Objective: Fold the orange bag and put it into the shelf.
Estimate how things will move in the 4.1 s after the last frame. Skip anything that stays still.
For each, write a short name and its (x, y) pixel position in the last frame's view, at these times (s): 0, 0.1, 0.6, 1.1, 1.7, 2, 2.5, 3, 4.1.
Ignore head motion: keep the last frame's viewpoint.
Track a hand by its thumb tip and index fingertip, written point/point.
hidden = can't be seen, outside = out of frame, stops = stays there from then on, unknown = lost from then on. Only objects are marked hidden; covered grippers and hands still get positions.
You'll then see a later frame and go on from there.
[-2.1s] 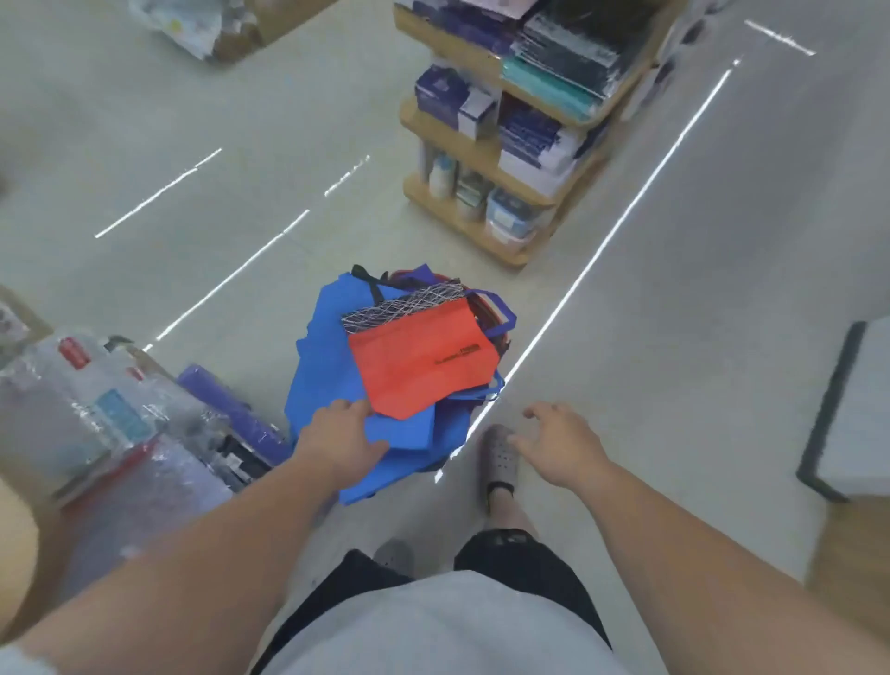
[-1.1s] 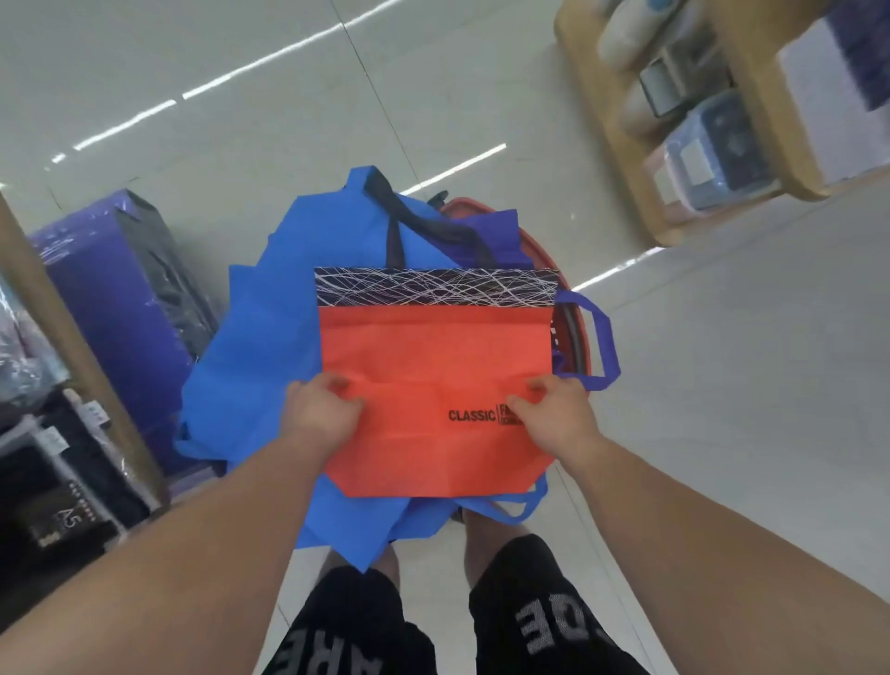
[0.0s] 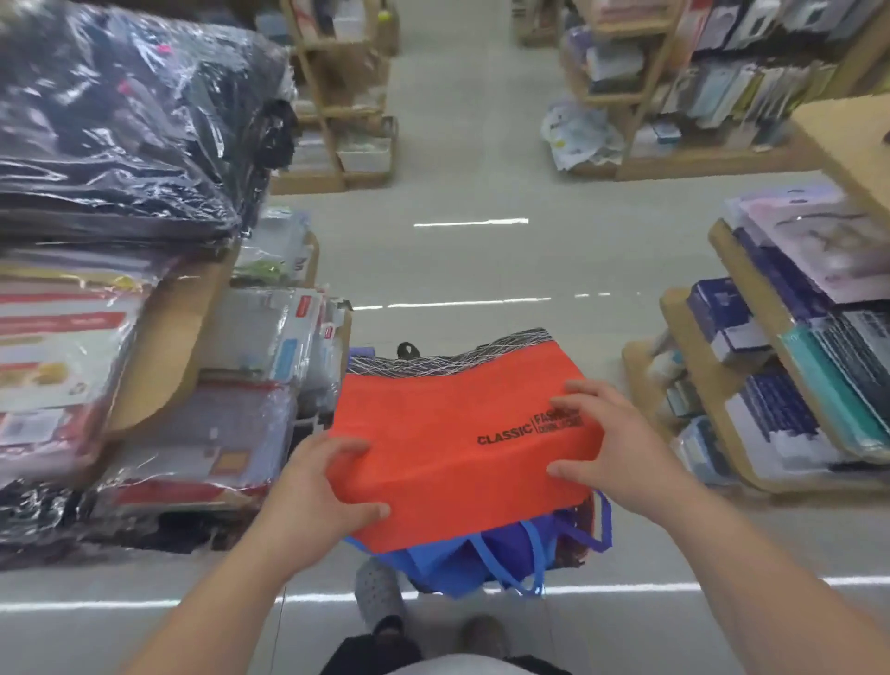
orange tote bag with black handles: (459, 445) (424, 458) (20, 669) outside outside outside outside outside outside
left hand: (390, 521)/(375, 453) (340, 542)/(328, 472) outside outside outside outside outside outside outside
right hand: (547, 476)/(545, 405) (515, 486)/(506, 408) (147, 622)/(130, 536) outside outside outside outside outside outside

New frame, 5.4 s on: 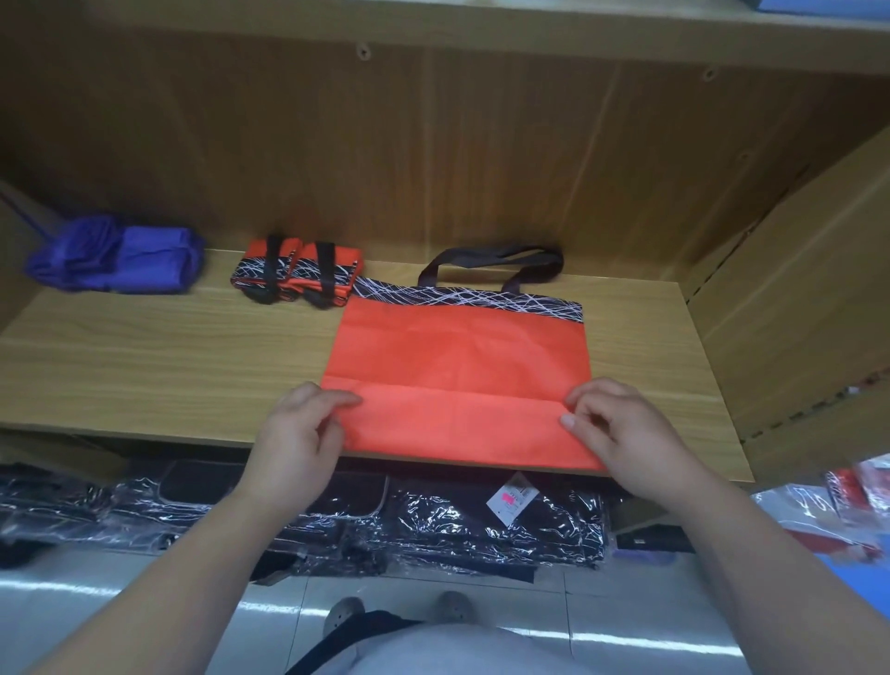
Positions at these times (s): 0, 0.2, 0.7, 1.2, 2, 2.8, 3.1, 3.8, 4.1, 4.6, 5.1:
orange tote bag with black handles: (463, 376) (463, 373) (461, 380) (471, 375) (466, 373) (468, 386) (466, 382) (464, 383) (466, 384) (463, 385) (353, 373)
left hand: (331, 421)/(354, 404) (332, 435)/(352, 414) (367, 468)/(354, 431) (362, 451)/(367, 421) (368, 368)/(352, 359) (368, 457)/(372, 388) (361, 411)/(366, 395) (362, 372)/(340, 348) (364, 373)/(328, 351) (370, 375)/(338, 336) (291, 323)/(284, 304)
right hand: (561, 421)/(584, 439) (552, 418)/(583, 432) (557, 441)/(548, 429) (574, 440)/(572, 441) (567, 374)/(582, 376) (573, 468)/(566, 405) (586, 417)/(584, 407) (563, 364)/(590, 347) (475, 416)/(463, 381) (468, 423)/(455, 378) (345, 436)/(348, 371)

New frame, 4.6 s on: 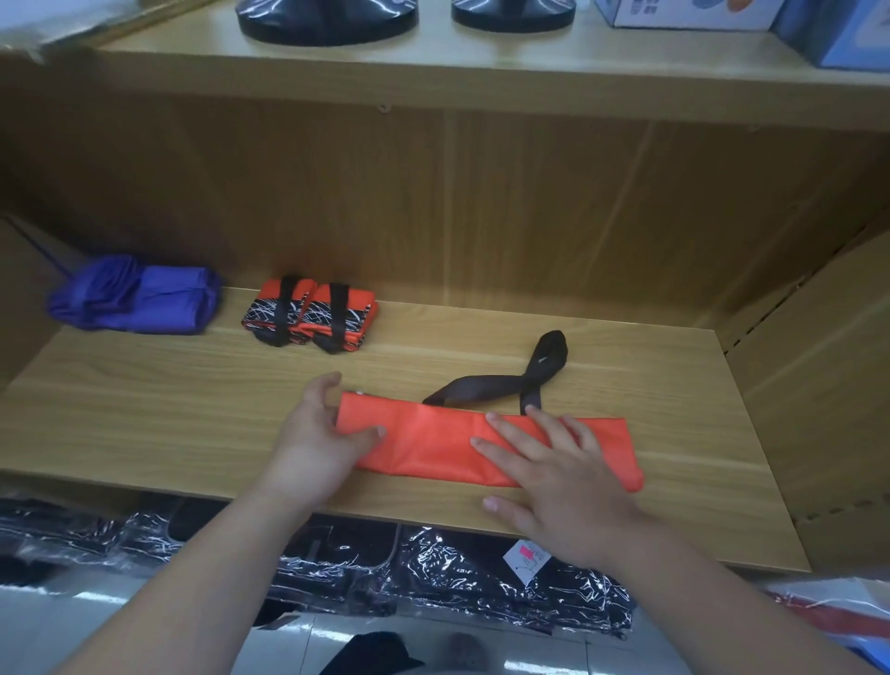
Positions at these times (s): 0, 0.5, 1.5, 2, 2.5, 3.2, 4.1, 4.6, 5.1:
orange tote bag with black handles: (480, 445) (364, 432) (409, 461) (397, 446) (390, 448) (383, 437) (388, 447) (394, 443) (400, 436)
left hand: (382, 430)/(350, 387) (301, 380)/(294, 360) (356, 422)/(383, 381) (410, 506)/(428, 463) (422, 518)/(410, 504) (377, 523)/(388, 483) (371, 428)/(385, 420) (380, 412)/(395, 402) (385, 400)/(385, 406)
right hand: (485, 495)/(472, 435) (353, 501)/(359, 425) (453, 545)/(429, 461) (448, 502)/(446, 410) (434, 529)/(412, 468) (397, 512)/(394, 458) (392, 427)/(400, 414) (386, 414)/(399, 391) (395, 418)/(399, 393)

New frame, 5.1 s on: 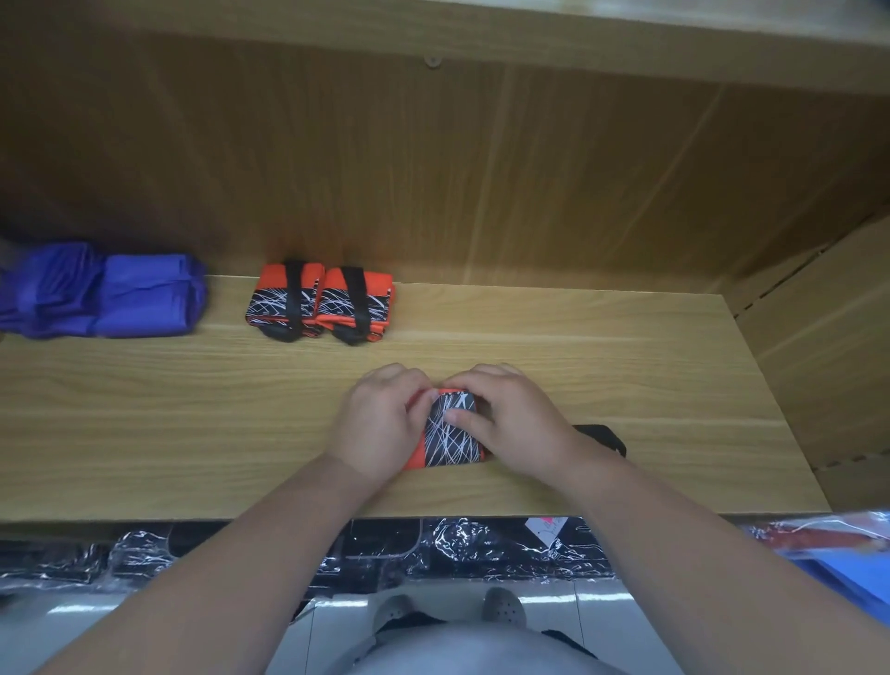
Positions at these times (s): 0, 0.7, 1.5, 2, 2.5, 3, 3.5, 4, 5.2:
orange tote bag with black handles: (448, 429) (437, 456) (418, 453) (341, 411) (347, 425) (368, 369) (388, 429) (406, 386) (437, 419)
left hand: (429, 393)/(426, 399) (435, 442)/(407, 425) (415, 437)/(421, 411) (334, 384)/(345, 378) (360, 384)/(360, 393) (360, 343)/(374, 331) (397, 392)/(393, 404) (396, 360)/(401, 351) (457, 399)/(484, 364)
right hand: (442, 411)/(439, 384) (437, 439)/(440, 404) (420, 441)/(431, 423) (476, 483)/(489, 495) (441, 526)/(499, 536) (492, 424)/(471, 439) (663, 310)/(495, 386) (526, 365)/(483, 430) (496, 445)/(467, 362)

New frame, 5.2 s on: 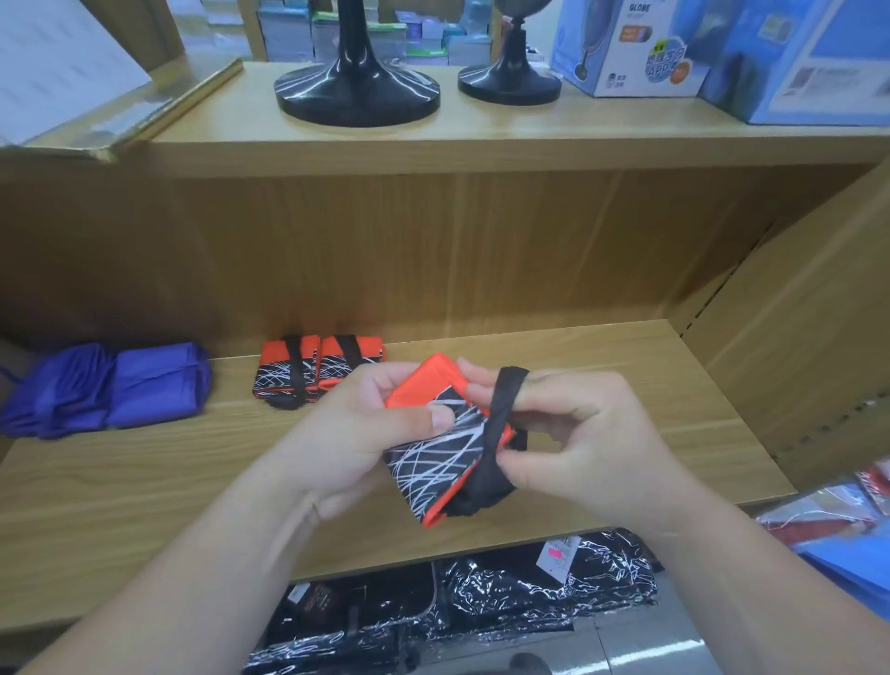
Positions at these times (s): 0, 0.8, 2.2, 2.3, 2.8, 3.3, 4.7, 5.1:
orange tote bag with black handles: (445, 443) (464, 468) (481, 420) (483, 423) (489, 452) (470, 453) (493, 478) (487, 438)
left hand: (459, 423)/(476, 393) (474, 457)/(494, 420) (492, 420)/(499, 376) (500, 422)/(504, 380) (493, 361)/(521, 393) (493, 385)/(453, 434) (499, 436)/(502, 415) (499, 402)/(484, 375)
right hand: (496, 458)/(463, 390) (490, 441)/(476, 417) (504, 405)/(497, 351) (506, 407)/(500, 358) (492, 424)/(486, 380) (496, 438)/(460, 398) (499, 418)/(489, 423) (506, 396)/(488, 370)

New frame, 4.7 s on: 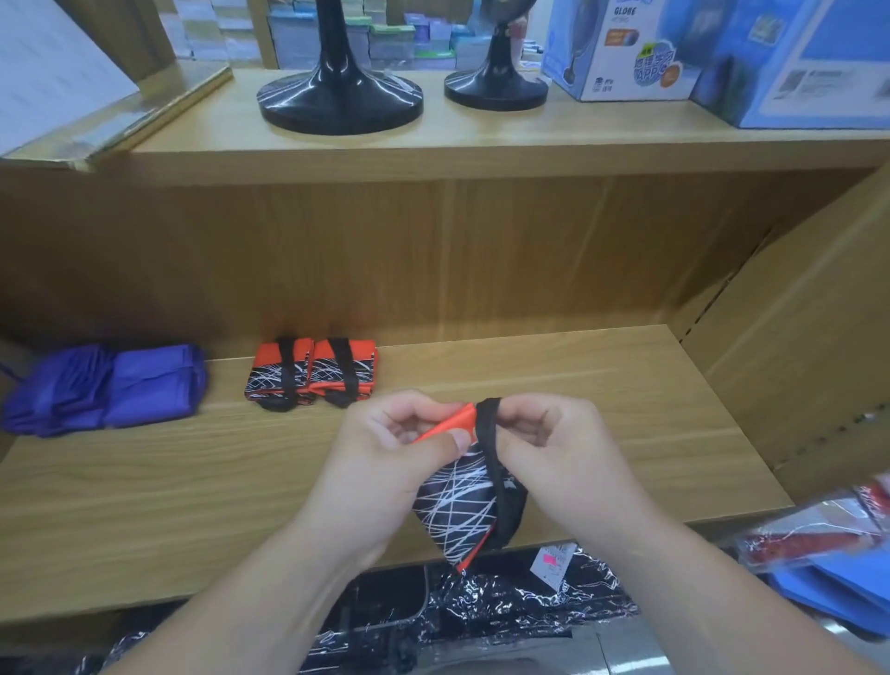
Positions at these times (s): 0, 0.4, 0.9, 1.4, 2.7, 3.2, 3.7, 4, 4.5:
orange tote bag with black handles: (466, 487) (459, 448) (412, 396) (440, 417) (510, 470) (511, 475) (500, 447) (499, 449) (491, 388)
left hand: (475, 444)/(475, 424) (470, 412)/(457, 384) (384, 357)/(375, 348) (429, 371)/(429, 361) (514, 392)/(502, 412) (495, 407)/(492, 411) (506, 373)/(498, 369) (474, 384)/(510, 348) (478, 335)/(488, 331)
right hand: (475, 427)/(462, 431) (481, 405)/(464, 378) (521, 411)/(500, 331) (484, 416)/(465, 341) (518, 409)/(510, 401) (509, 414)/(529, 401) (497, 396)/(497, 372) (480, 416)/(469, 371) (499, 377)/(498, 359)

